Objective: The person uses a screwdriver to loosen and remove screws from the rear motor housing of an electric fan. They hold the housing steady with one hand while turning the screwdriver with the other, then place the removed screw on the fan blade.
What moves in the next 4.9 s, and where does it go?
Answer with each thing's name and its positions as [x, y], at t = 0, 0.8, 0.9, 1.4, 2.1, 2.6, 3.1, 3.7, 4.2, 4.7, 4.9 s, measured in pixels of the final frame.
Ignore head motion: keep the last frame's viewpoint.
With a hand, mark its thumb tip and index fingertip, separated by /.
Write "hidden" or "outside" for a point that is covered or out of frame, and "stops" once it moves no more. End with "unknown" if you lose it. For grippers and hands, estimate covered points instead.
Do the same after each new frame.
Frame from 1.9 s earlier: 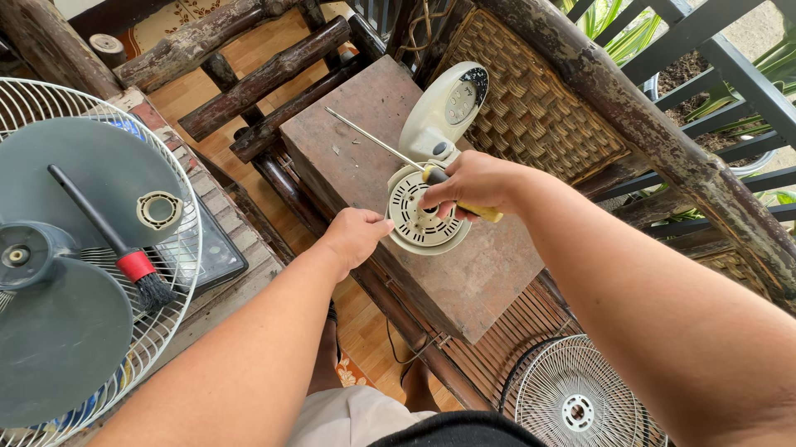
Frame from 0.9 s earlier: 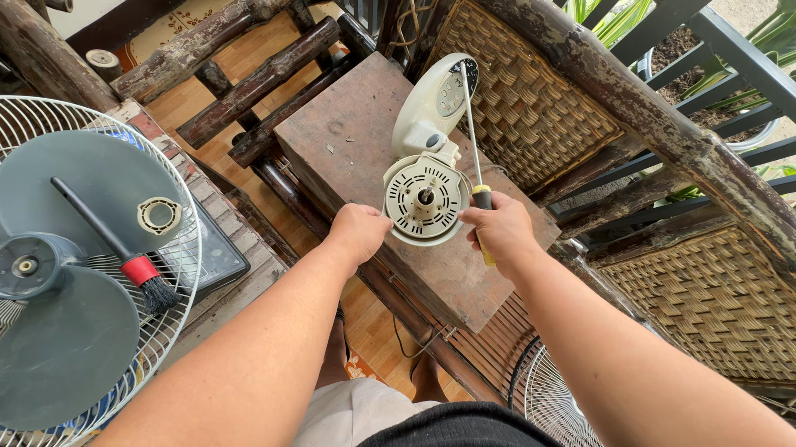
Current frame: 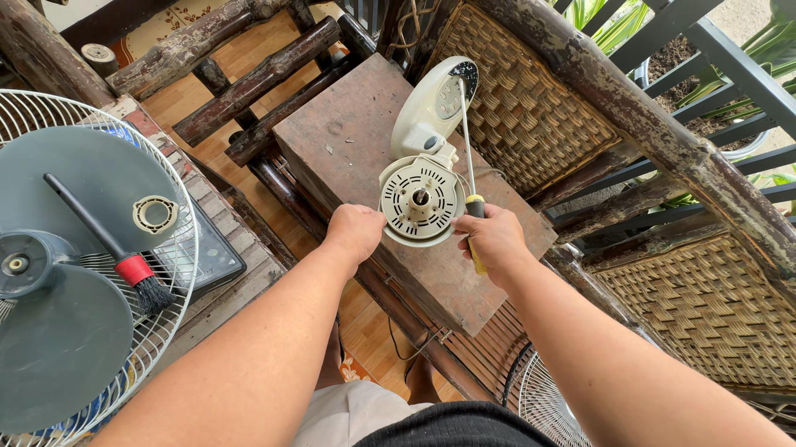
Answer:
screwdriver with yellow and black handle: [473, 184] [474, 183] [474, 183] [473, 183] [473, 182] [469, 181] [471, 180] [483, 171] [440, 178] [451, 182] [458, 184]
left hand: [385, 217]/[387, 223] [392, 196]/[403, 184] [395, 194]/[403, 185] [400, 188]/[396, 170] [397, 206]/[405, 191] [403, 208]/[405, 194] [407, 210]/[404, 184] [395, 216]/[390, 208] [396, 216]/[394, 217] [409, 216]/[396, 217] [412, 216]/[400, 219]
right hand: [455, 221]/[458, 222] [457, 221]/[460, 223] [457, 221]/[460, 223] [455, 221]/[458, 223] [455, 221]/[459, 222] [454, 221]/[457, 222] [454, 220]/[457, 221] [456, 213]/[468, 206] [419, 218]/[421, 219] [423, 218]/[433, 216] [431, 218]/[438, 220]

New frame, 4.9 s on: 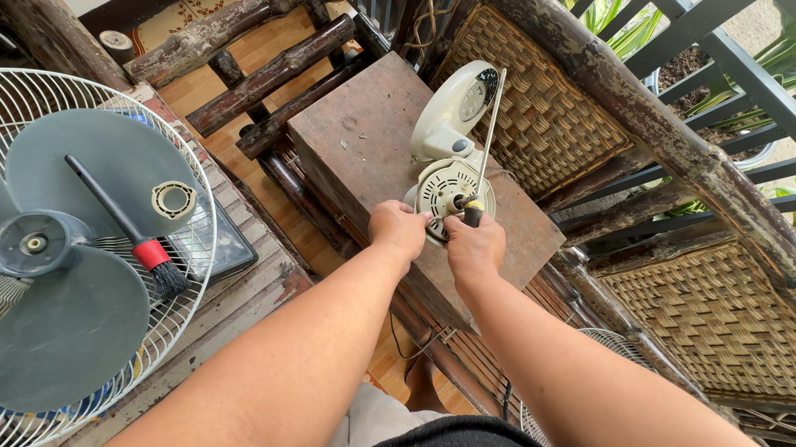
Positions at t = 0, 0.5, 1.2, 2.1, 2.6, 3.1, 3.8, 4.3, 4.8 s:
screwdriver with yellow and black handle: [478, 186] [479, 189] [480, 190] [465, 179] [589, 188] [561, 254] [559, 259] [553, 257] [520, 229]
left hand: [430, 216]/[417, 218] [436, 214]/[423, 218] [434, 216]/[422, 217] [426, 218]/[413, 215] [417, 221]/[398, 192] [425, 226]/[427, 207] [442, 232]/[428, 212] stops
right hand: [449, 218]/[456, 221] [447, 221]/[457, 221] [451, 219]/[453, 222] [438, 220]/[447, 217] [615, 224]/[621, 187] [613, 292]/[581, 247] [608, 300]/[581, 250] [596, 295]/[568, 249] [576, 246]/[561, 224]

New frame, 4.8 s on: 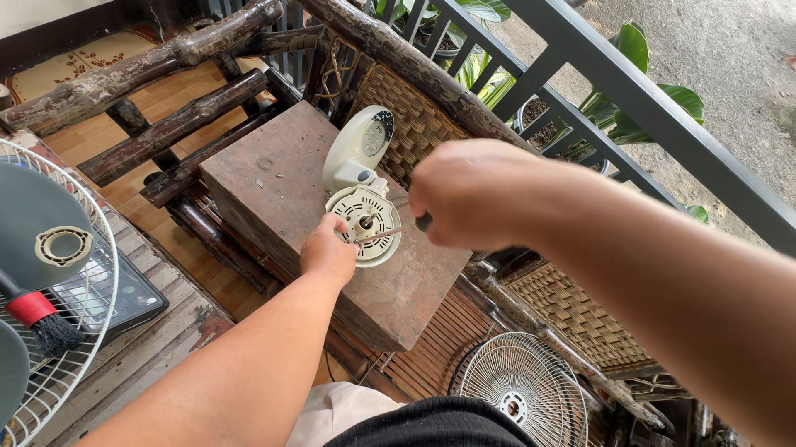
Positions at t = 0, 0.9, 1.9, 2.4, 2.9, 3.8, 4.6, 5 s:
screwdriver with yellow and black handle: [408, 227] [398, 225] [407, 214] [423, 218] [416, 215] [421, 211] [411, 218] [405, 202]
left hand: [359, 249]/[346, 236] [358, 249]/[344, 236] [357, 250]/[343, 235] [352, 246]/[326, 226] [353, 243]/[338, 234] stops
right hand: [448, 235]/[440, 222] [437, 215]/[455, 213] [424, 218]/[437, 185] [463, 220]/[467, 203] [460, 208]/[470, 200] [468, 219]/[467, 197] [445, 211]/[455, 207] [448, 191]/[454, 180]

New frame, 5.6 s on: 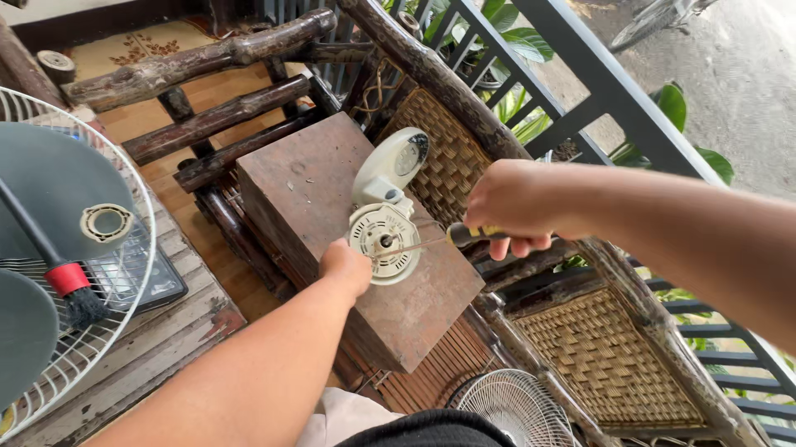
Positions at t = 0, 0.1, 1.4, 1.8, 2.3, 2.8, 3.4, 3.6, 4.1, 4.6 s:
screwdriver with yellow and black handle: [442, 240] [445, 234] [443, 221] [434, 224] [428, 225] stops
right hand: [474, 223]/[485, 233] [474, 224]/[480, 220] [459, 194]/[474, 182] [452, 195]/[460, 156] [454, 187]/[491, 188] [429, 184]/[462, 162] [453, 200]/[498, 199] [436, 201]/[476, 205] [461, 198]/[503, 209] [424, 201]/[443, 164]

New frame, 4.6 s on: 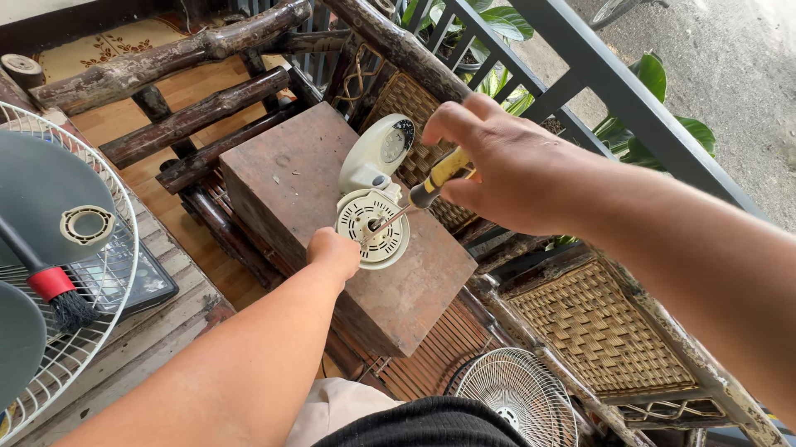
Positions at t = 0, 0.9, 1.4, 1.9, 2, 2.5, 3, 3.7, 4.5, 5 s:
screwdriver with yellow and black handle: [413, 204] [423, 212] [415, 206] [421, 207] [421, 210] [418, 218] [423, 216] [412, 221] [411, 208] [472, 197]
cream fan body with motor housing: [373, 225] [374, 227] [375, 222] [375, 222] [375, 223] [375, 223] [376, 220] [375, 221] [375, 217] [395, 237]
right hand: [409, 181]/[427, 142] [434, 181]/[469, 182] [423, 187]/[447, 175] [428, 177]/[455, 163] [415, 207]/[433, 176] [430, 204]/[478, 198] [433, 198]/[459, 171] [442, 239]/[451, 203] [429, 212]/[453, 185] [520, 211]/[516, 205]

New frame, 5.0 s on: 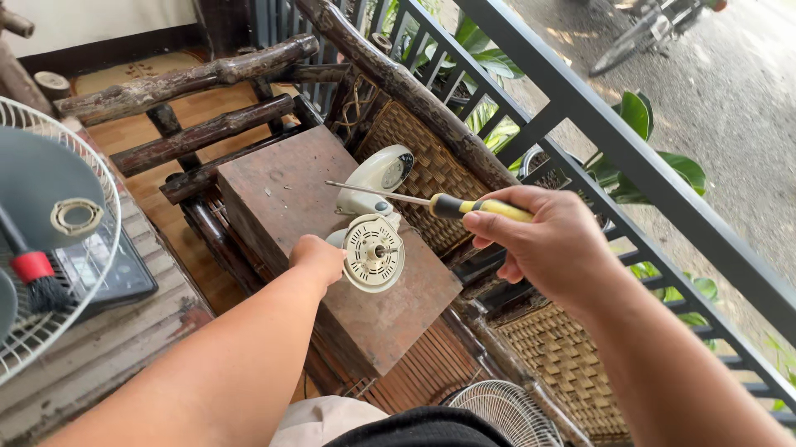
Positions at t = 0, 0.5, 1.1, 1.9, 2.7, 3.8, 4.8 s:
screwdriver with yellow and black handle: [428, 202] [375, 217] outside outside outside outside outside
left hand: [342, 249]/[335, 254] [303, 251]/[291, 258] outside outside outside outside outside
right hand: [470, 216]/[471, 213] [453, 226]/[435, 240] outside outside outside outside outside

